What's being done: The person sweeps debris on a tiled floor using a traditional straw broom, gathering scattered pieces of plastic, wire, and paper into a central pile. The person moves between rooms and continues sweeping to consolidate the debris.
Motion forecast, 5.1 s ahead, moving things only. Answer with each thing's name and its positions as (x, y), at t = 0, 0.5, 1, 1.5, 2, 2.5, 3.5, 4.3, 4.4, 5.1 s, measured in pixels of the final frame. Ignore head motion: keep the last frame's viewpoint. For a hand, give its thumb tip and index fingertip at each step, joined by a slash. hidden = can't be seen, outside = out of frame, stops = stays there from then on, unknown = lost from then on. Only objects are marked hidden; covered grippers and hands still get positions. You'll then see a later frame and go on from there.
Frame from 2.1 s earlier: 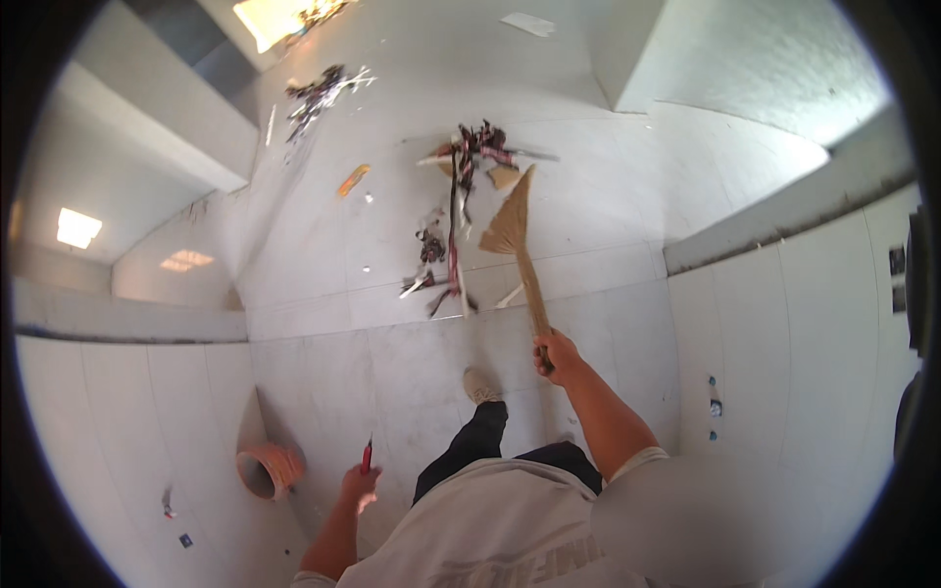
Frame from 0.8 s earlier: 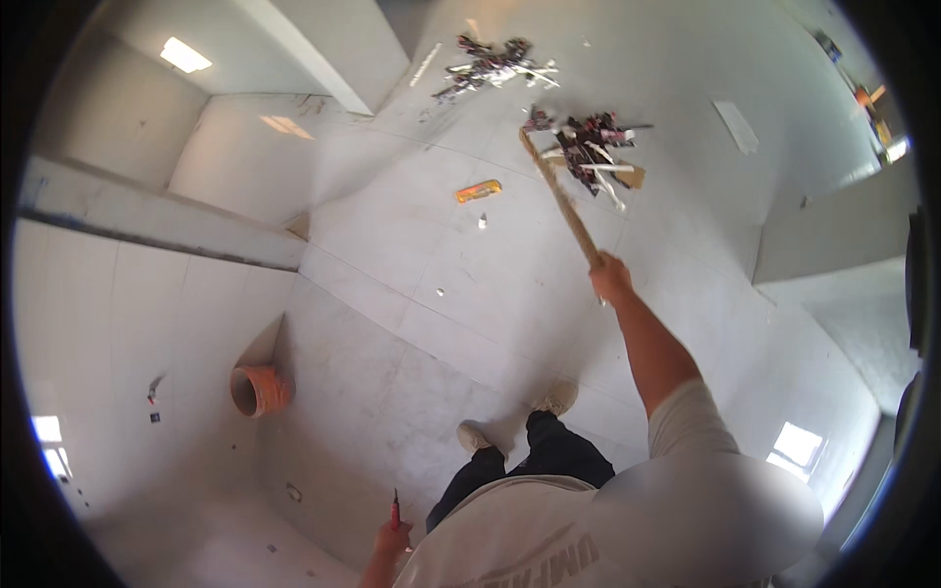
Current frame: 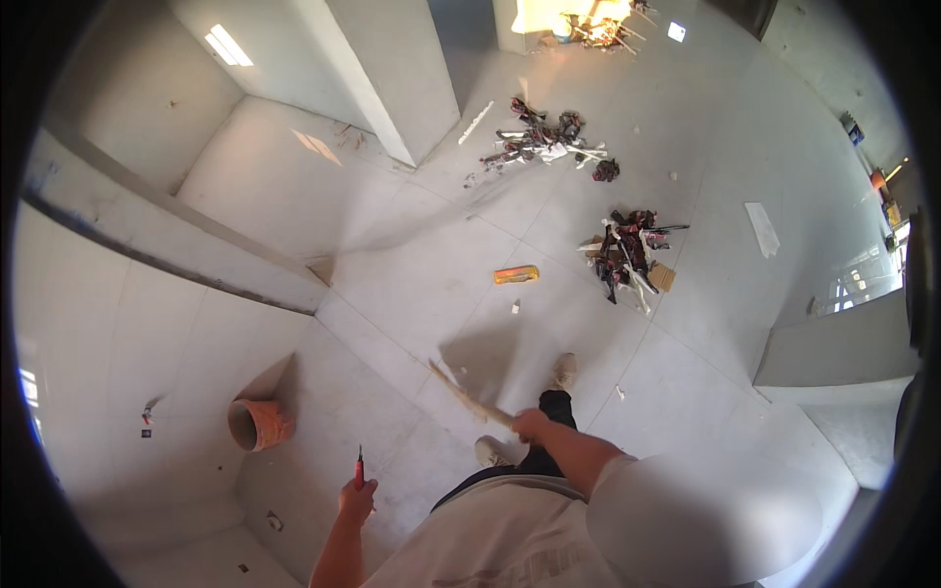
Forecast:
straw broom: (478, 407) (558, 250) (637, 434) (692, 316) (794, 389) hidden hidden hidden hidden hidden
red utility knife: (359, 470) (395, 424) (381, 333) (500, 276) (767, 454) (875, 451) hidden hidden hidden hidden
orange packet: (516, 275) (517, 235) (522, 167) (522, 167) (522, 167) hidden hidden hidden hidden hidden
left hand: (375, 485)/(371, 494) (409, 441)/(403, 452) (383, 354)/(374, 357) (492, 297)/(485, 300) (753, 464)/(752, 461) (868, 467)/(872, 469) unknown
right hand: (517, 433)/(515, 428) (601, 320)/(605, 314) (598, 458)/(592, 463) (624, 416)/(615, 426) (778, 486)/(768, 469) (829, 449)/(823, 434) unknown

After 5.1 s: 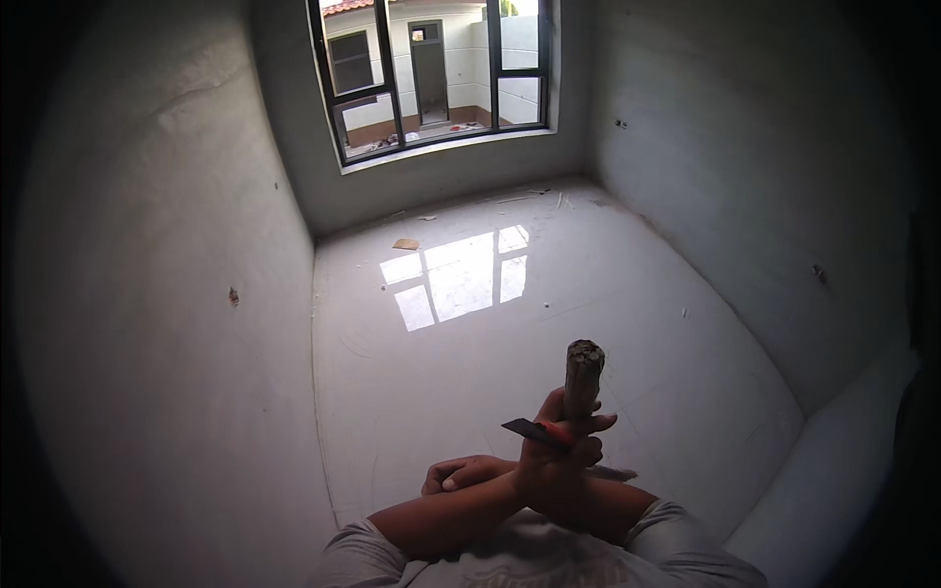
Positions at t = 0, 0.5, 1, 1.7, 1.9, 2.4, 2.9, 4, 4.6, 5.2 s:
straw broom: (581, 404) (589, 239) (585, 168) (560, 156) (549, 154) (558, 159) (607, 172) (533, 167) (574, 161) (524, 163)
red utility knife: (544, 434) (561, 254) (570, 182) (572, 153) (581, 166) (543, 155) (516, 159) (521, 159) (521, 167) (521, 174)
bunch of white scrap strips: (560, 200) (560, 200) (560, 200) (560, 200) (560, 200) (560, 200) (560, 200) (503, 204) (471, 216) (471, 216)
left hand: (591, 437)/(607, 416) (597, 263)/(608, 257) (592, 181)/(599, 177) (577, 158)/(578, 161) (579, 167)/(578, 169) (548, 159)/(550, 159) (521, 162)/(521, 164) (531, 159)/(532, 164) (534, 177)/(538, 182) (531, 170)/(528, 178)
right hand: (465, 482)/(471, 490) (497, 304)/(496, 323) (515, 209)/(513, 228) (607, 167)/(596, 171) (600, 152)/(589, 163) (594, 167)/(588, 174) (604, 182)/(604, 184) (551, 170)/(548, 174) (576, 164)/(576, 166) (526, 166)/(529, 169)

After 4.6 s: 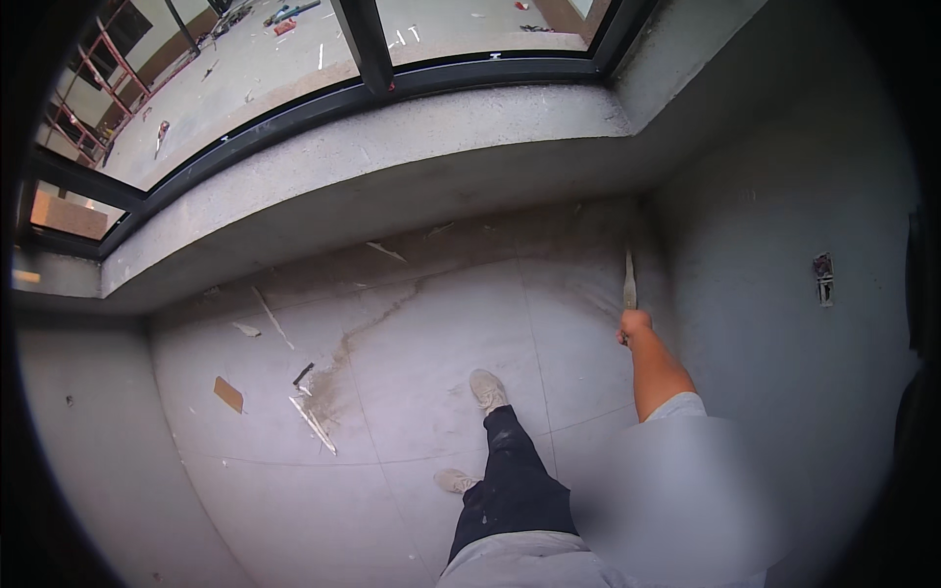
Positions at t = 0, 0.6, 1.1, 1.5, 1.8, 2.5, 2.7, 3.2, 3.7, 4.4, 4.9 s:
straw broom: (629, 291) (451, 298) (307, 444) (250, 458) (254, 354) (202, 409) (238, 356) (199, 467) (262, 336) (162, 364) (190, 513)
red utility knife: (351, 582) (355, 575) outside outside outside outside (280, 579) outside (234, 564) (227, 560) (241, 585)
brown cardboard piece: (228, 394) (228, 394) (228, 394) (228, 394) (228, 394) (228, 394) (228, 394) (228, 394) (228, 394) (228, 394) (241, 513)
bunch of white scrap strips: (310, 412) (310, 412) (296, 432) (315, 556) stops
left hand: outside (379, 583)/(372, 578) outside outside outside (294, 586)/(301, 587) (286, 580)/(294, 580) outside (241, 568)/(245, 570) (229, 560)/(234, 564) (241, 582)/(248, 585)
right hand: (624, 318)/(622, 316) (441, 353)/(456, 343) (349, 500)/(350, 480) (312, 485)/(308, 466) (284, 382)/(288, 378) (244, 436)/(242, 416) (271, 405)/(276, 389) (231, 480)/(233, 464) (266, 357)/(271, 359) (172, 396)/(176, 395) (198, 508)/(202, 502)

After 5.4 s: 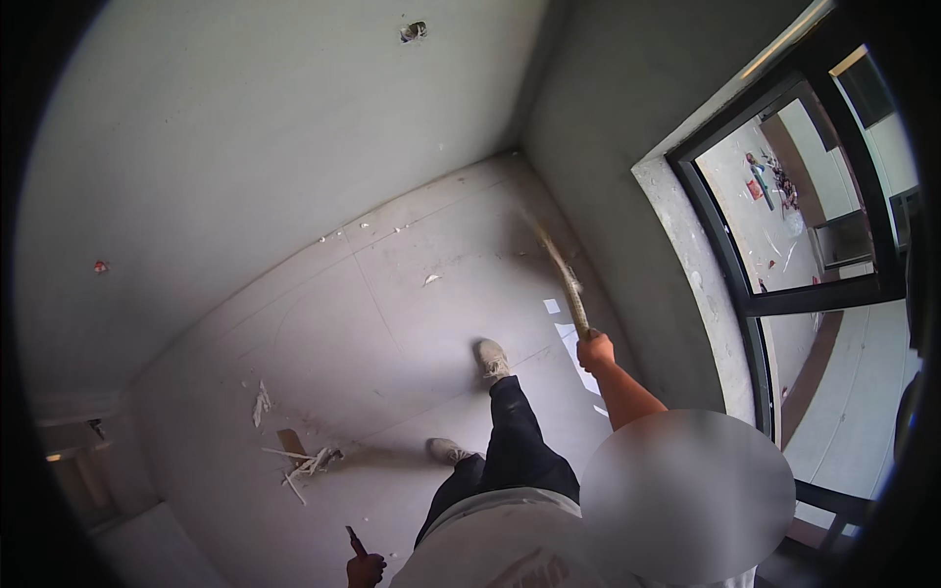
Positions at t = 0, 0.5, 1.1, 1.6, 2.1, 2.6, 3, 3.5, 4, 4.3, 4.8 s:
straw broom: (568, 282) (412, 290) (532, 191) (378, 244) (252, 333) (257, 382) (176, 418) (303, 500) (384, 460) (264, 483) (275, 483)
red utility knife: (356, 542) (374, 488) (373, 538) (417, 539) (424, 566) (445, 573) (429, 545) (422, 516) (589, 438) (517, 461) (414, 491)
bunch of white scrap strips: (306, 467) (306, 467) (306, 467) (306, 467) (306, 467) (306, 467) (306, 467) (306, 467) (306, 467) (284, 474) (194, 446)
left hand: (379, 558)/(360, 539) (398, 498)/(399, 498) (394, 544)/(400, 545) (435, 544)/(439, 543) (443, 563)/(446, 566) (456, 563)/(459, 564) (427, 534)/(431, 528) (413, 503)/(423, 495) (575, 417)/(578, 408) (506, 443)/(510, 435) (404, 477)/(410, 470)
right hand: (584, 342)/(583, 339) (444, 351)/(446, 351) (538, 212)/(537, 219) (397, 294)/(401, 291) (312, 363)/(311, 349) (263, 407)/(266, 406) (194, 420)/(195, 419) (293, 438)/(294, 434) (343, 422)/(345, 419) (235, 445)/(235, 443) (240, 430)/(246, 430)

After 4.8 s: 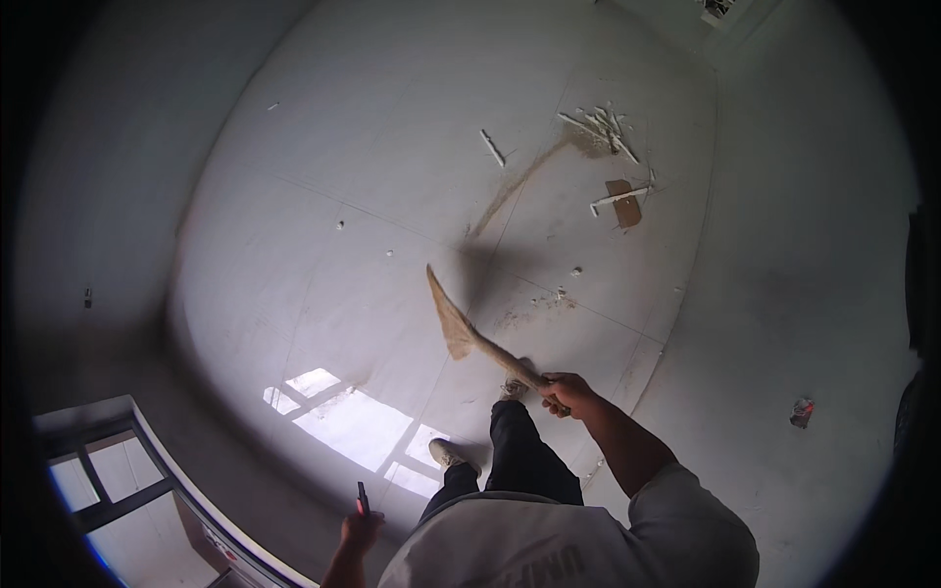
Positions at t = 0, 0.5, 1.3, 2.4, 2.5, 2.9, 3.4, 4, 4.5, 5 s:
straw broom: (473, 337) (636, 217) (372, 313) (494, 194) (519, 166) (543, 74) (326, 237) (439, 51) (415, 33) (296, 100)
red utility knife: (363, 501) (352, 460) (283, 373) (359, 249) (353, 256) (343, 248) (265, 307) (267, 254) (259, 188) (241, 192)
brown cardboard piece: (625, 203) (645, 204) (636, 192) stops
left hand: (378, 516)/(380, 519) (365, 482)/(368, 483) (296, 390)/(296, 402) (371, 266)/(361, 281) (365, 273)/(355, 289) (354, 260)/(347, 279) (275, 314)/(277, 327) (273, 260)/(276, 275) (266, 190)/(266, 205) (247, 190)/(249, 204)
right hand: (546, 387)/(542, 379) (653, 298)/(655, 287) (415, 336)/(417, 337) (560, 220)/(559, 218) (586, 197)/(586, 198) (578, 111)/(575, 115) (362, 230)/(364, 234) (459, 89)/(461, 93) (450, 55)/(454, 58) (350, 89)/(358, 92)

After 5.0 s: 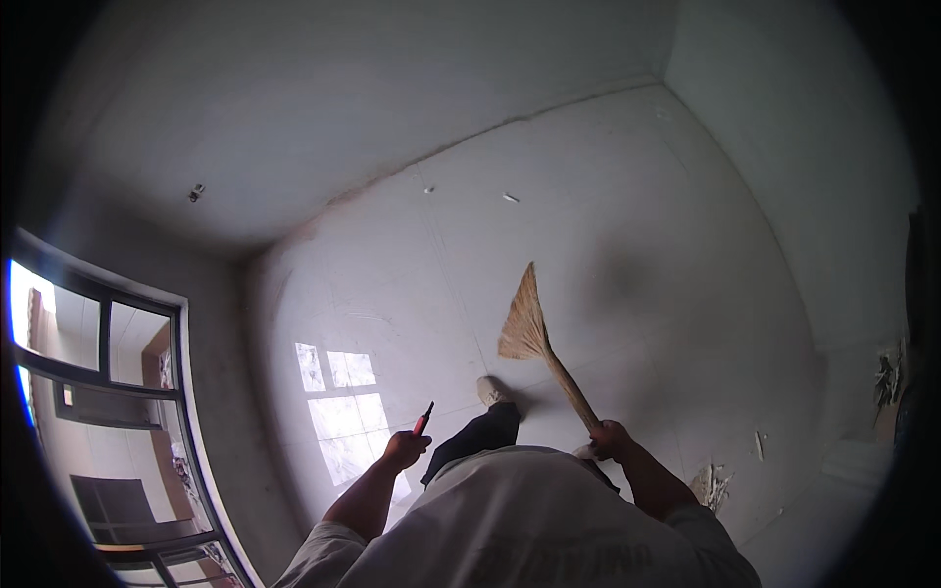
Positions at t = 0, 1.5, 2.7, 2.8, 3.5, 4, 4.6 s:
straw broom: (544, 350) (391, 191) (622, 285) (614, 284) (773, 457) (626, 501) (733, 480)
red utility knife: (422, 422) (431, 407) (361, 318) (363, 311) (624, 280) (689, 226) (791, 275)
bunch of white scrap strips: (713, 487) (713, 487) (713, 487) (713, 487) (713, 487) (713, 487) (717, 509)
left hand: (429, 438)/(422, 448) (443, 402)/(444, 412) (362, 329)/(359, 335) (365, 323)/(362, 330) (618, 299)/(604, 300) (675, 229)/(668, 224) (787, 274)/(780, 266)
right hand: (590, 434)/(592, 436) (425, 196)/(425, 200) (616, 352)/(619, 352) (612, 354)/(616, 354) (738, 491)/(737, 496) (608, 485)/(601, 484) (742, 440)/(740, 439)

